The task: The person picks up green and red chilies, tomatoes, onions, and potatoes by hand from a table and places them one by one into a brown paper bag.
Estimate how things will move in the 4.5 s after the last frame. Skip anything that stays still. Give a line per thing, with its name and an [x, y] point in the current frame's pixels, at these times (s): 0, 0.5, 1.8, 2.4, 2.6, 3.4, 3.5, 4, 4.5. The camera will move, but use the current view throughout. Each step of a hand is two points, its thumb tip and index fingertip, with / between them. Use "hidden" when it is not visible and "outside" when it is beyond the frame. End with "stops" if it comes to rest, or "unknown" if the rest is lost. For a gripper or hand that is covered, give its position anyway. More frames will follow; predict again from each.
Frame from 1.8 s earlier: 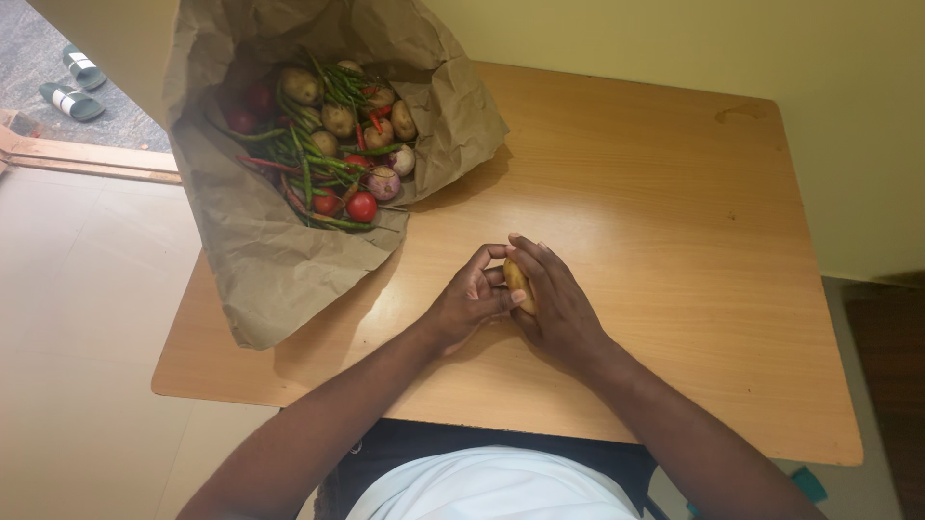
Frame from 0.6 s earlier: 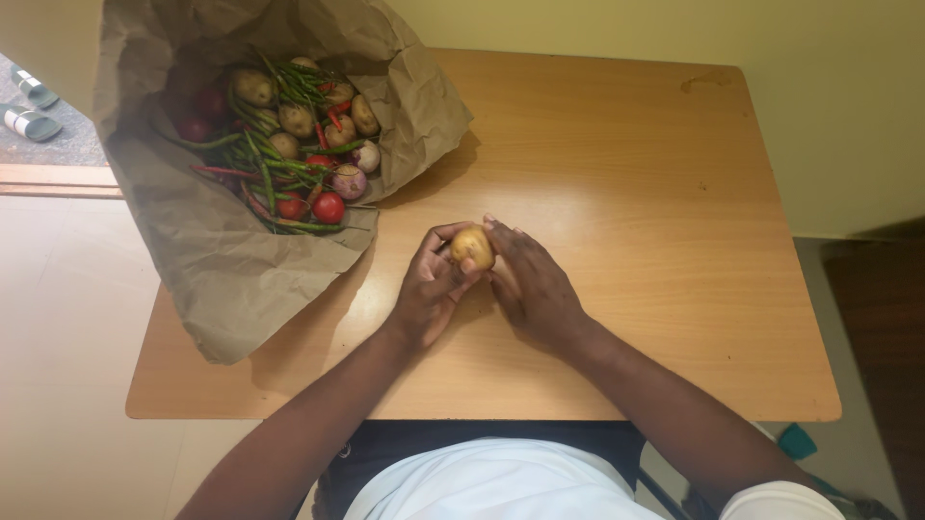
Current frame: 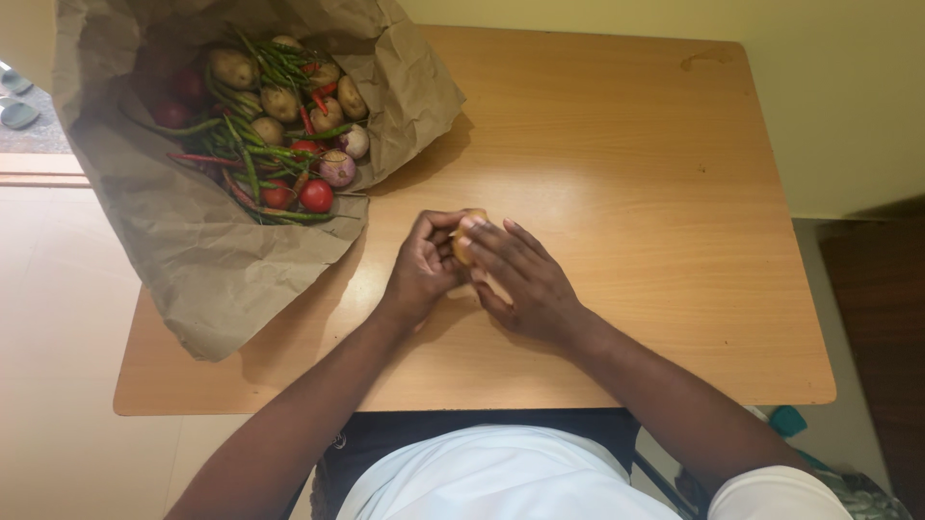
yellow-brown oval potato: [470, 237] [476, 236] [472, 255] [489, 274] [468, 243] [483, 253] [470, 241] [484, 263] [484, 256]
left hand: [481, 270]/[463, 219] [483, 273]/[468, 224] [477, 262]/[478, 236] [476, 290]/[479, 243] [450, 256]/[458, 218] [477, 283]/[482, 219] [465, 262]/[474, 211] [484, 287]/[491, 230] [486, 298]/[488, 225]
right hand: [470, 283]/[458, 238] [467, 287]/[451, 249] [473, 279]/[470, 242] [476, 297]/[475, 225] [480, 276]/[477, 217] [476, 285]/[489, 205] [477, 273]/[485, 205] [464, 292]/[476, 223] [469, 294]/[487, 208]

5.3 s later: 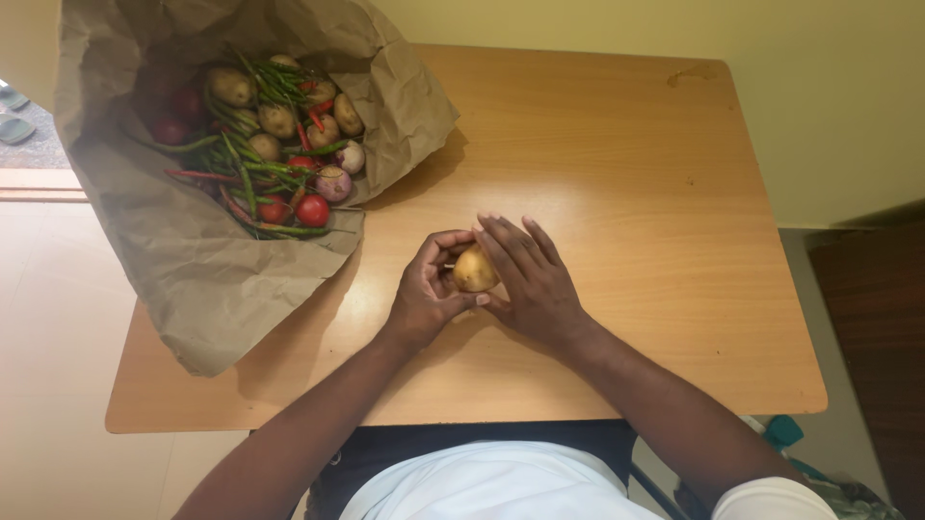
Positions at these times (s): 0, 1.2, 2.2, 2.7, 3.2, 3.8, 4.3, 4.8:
left hand: [486, 298]/[473, 239] [474, 271]/[473, 253] [460, 261]/[470, 245] [460, 257]/[465, 242] [455, 255]/[467, 248] [472, 263]/[473, 244] [472, 271]/[464, 244] [478, 279]/[468, 241]
right hand: [473, 299]/[481, 233] [476, 296]/[480, 241] [501, 280]/[473, 245] [474, 293]/[469, 247] [480, 286]/[475, 242] [487, 288]/[470, 251] [479, 286]/[480, 231] [469, 295]/[483, 224]

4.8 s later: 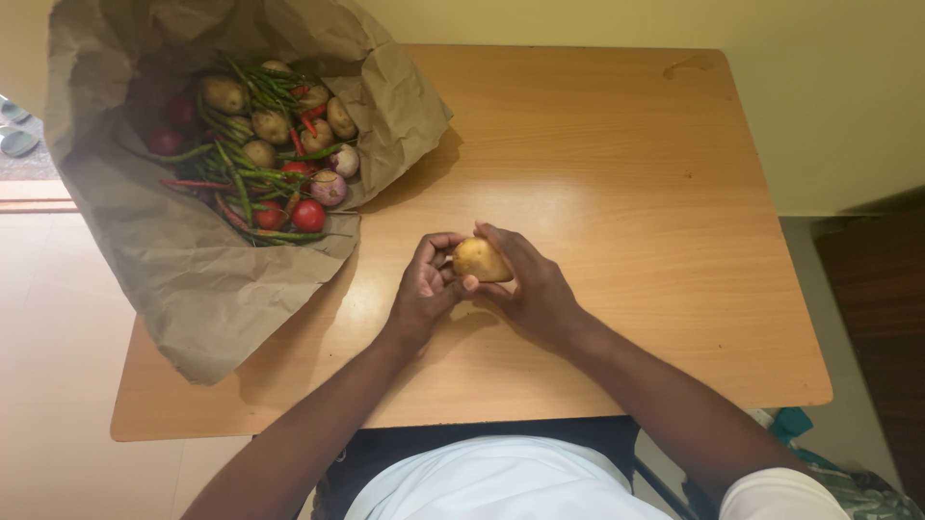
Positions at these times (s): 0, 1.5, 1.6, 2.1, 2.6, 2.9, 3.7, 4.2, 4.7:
yellow-brown oval potato: [480, 260] [468, 265] [464, 271] [454, 254] [465, 262] [460, 254] [482, 272] [476, 275] [465, 271]
left hand: [474, 279]/[465, 240] [464, 275]/[449, 241] [454, 265]/[463, 254] [464, 268]/[451, 236] [468, 277]/[468, 237] [479, 276]/[470, 232] [487, 297]/[474, 248] [489, 307]/[472, 239] [484, 306]/[461, 228]
right hand: [466, 294]/[479, 223] [470, 290]/[473, 238] [479, 287]/[460, 260] [469, 280]/[463, 252] [466, 303]/[477, 230] [472, 290]/[469, 252] [476, 301]/[473, 228] [465, 307]/[464, 243] [475, 315]/[464, 239]

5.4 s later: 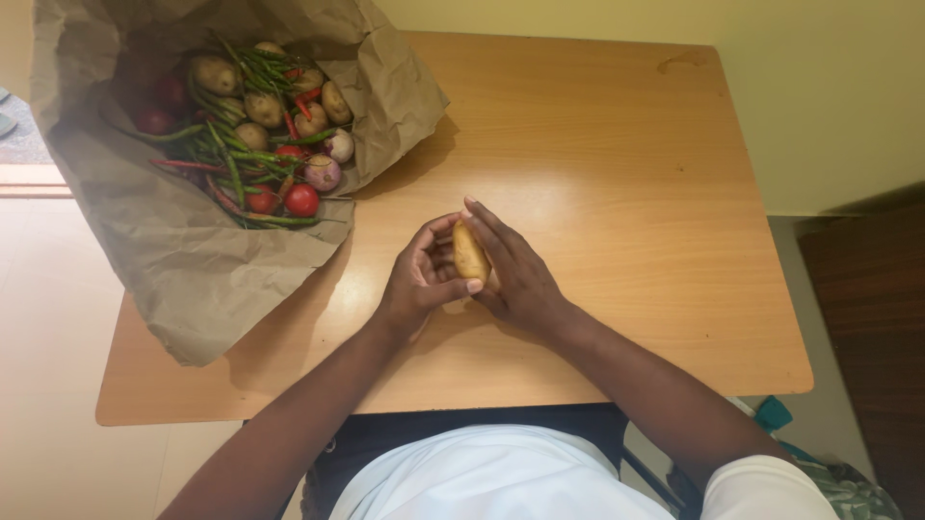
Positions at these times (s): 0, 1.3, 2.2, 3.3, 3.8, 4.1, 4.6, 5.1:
yellow-brown oval potato: [470, 253] [459, 246] [466, 239] [469, 245] [464, 254] [450, 236] [463, 249] [471, 248]
left hand: [479, 286]/[466, 216] [447, 244]/[451, 229] [464, 258]/[449, 220] [453, 254]/[444, 218] [460, 253]/[465, 248] [425, 229]/[444, 222] [463, 255]/[454, 236] [477, 268]/[461, 236]
right hand: [455, 288]/[464, 212] [465, 273]/[469, 218] [474, 262]/[470, 211] [465, 274]/[472, 221] [467, 275]/[460, 232] [462, 271]/[462, 233] [458, 288]/[457, 230] [466, 278]/[472, 242]

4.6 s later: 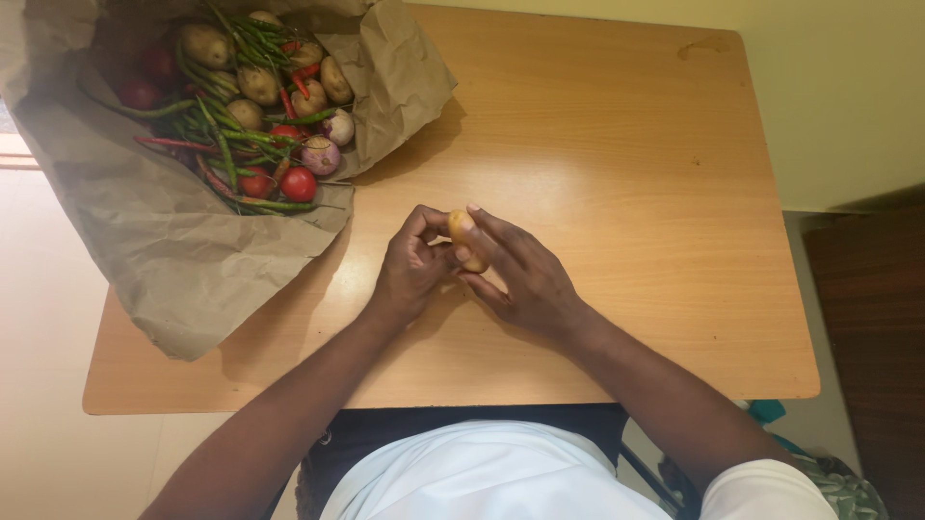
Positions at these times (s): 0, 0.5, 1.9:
left hand: [466, 246]/[457, 225] [480, 260]/[464, 225] [473, 289]/[469, 224]
right hand: [460, 281]/[462, 220] [468, 271]/[476, 233] [468, 289]/[474, 204]

